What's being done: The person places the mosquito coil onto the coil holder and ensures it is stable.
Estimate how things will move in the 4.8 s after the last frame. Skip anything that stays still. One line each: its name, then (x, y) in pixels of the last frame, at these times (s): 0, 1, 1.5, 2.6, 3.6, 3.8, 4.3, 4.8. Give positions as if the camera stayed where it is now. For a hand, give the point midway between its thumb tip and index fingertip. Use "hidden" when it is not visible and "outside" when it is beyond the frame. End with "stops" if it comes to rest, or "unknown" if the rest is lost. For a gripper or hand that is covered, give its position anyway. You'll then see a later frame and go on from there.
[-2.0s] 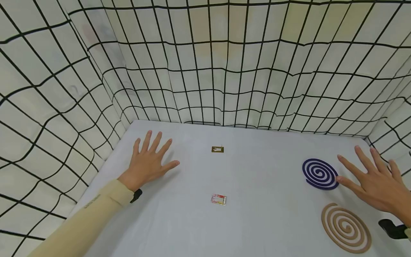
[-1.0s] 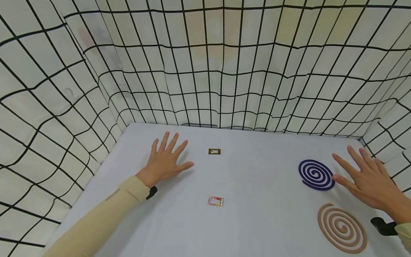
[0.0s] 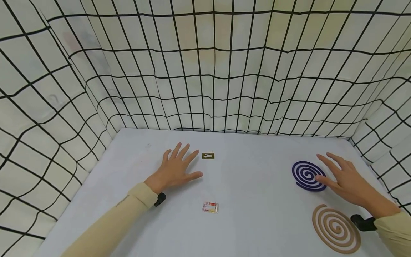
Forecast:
right hand: (306, 166) (304, 168) (307, 169) (308, 174) (308, 173) (307, 172) (307, 171) (306, 169)

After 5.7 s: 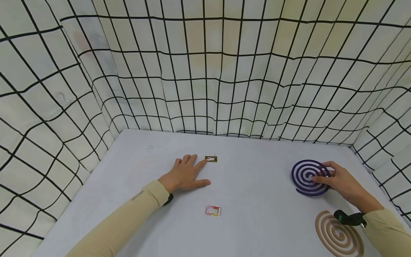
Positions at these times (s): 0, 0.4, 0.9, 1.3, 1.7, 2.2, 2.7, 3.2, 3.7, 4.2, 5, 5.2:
purple mosquito coil: (311, 178) (310, 174) (309, 171) (310, 169) (310, 169) (303, 166) (294, 163) (288, 160) (280, 156) (272, 154) (259, 151) (257, 150)
right hand: (307, 171) (304, 168) (301, 164) (301, 162) (300, 160) (293, 157) (285, 155) (279, 151) (272, 147) (264, 146) (252, 143) (250, 142)

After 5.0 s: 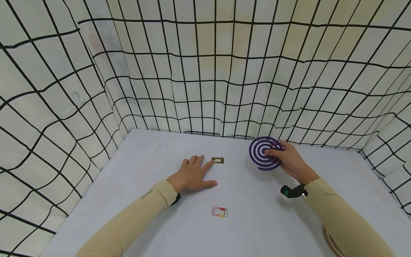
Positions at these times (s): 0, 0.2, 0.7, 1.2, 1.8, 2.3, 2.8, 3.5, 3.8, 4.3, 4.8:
purple mosquito coil: (266, 153) (264, 152) (256, 152) (251, 151) (243, 151) (235, 152) (229, 153) (225, 156) stops
right hand: (259, 145) (257, 144) (250, 144) (244, 144) (237, 144) (230, 145) (224, 147) (220, 149) stops

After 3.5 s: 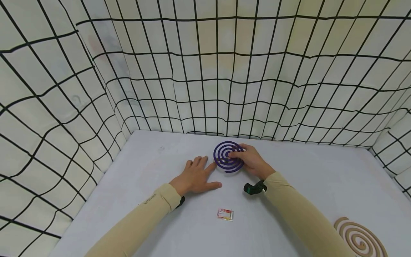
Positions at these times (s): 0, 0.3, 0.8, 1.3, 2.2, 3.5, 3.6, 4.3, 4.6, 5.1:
right hand: (224, 149) (223, 150) (223, 151) (223, 151) (223, 152) (229, 153) (231, 153) (244, 155) (250, 155) (260, 158)

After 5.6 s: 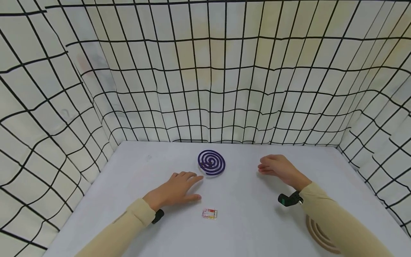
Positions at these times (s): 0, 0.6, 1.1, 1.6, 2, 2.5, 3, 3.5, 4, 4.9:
left hand: (194, 186) (195, 199) (195, 211) stops
right hand: (252, 160) (270, 164) (285, 174) (306, 183) (315, 192) (319, 209) (318, 215) stops

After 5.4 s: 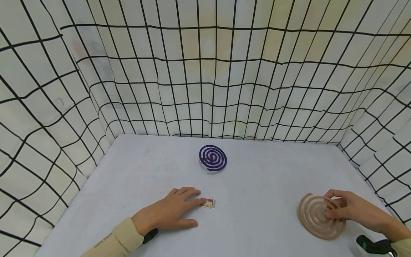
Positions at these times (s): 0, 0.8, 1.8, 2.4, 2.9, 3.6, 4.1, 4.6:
tan mosquito coil: (322, 216) (304, 201) (284, 188) (273, 183) (266, 183) (258, 185) (252, 188) (245, 188)
right hand: (314, 207) (300, 196) (279, 184) (269, 181) (263, 180) (253, 181) (247, 182) (239, 183)

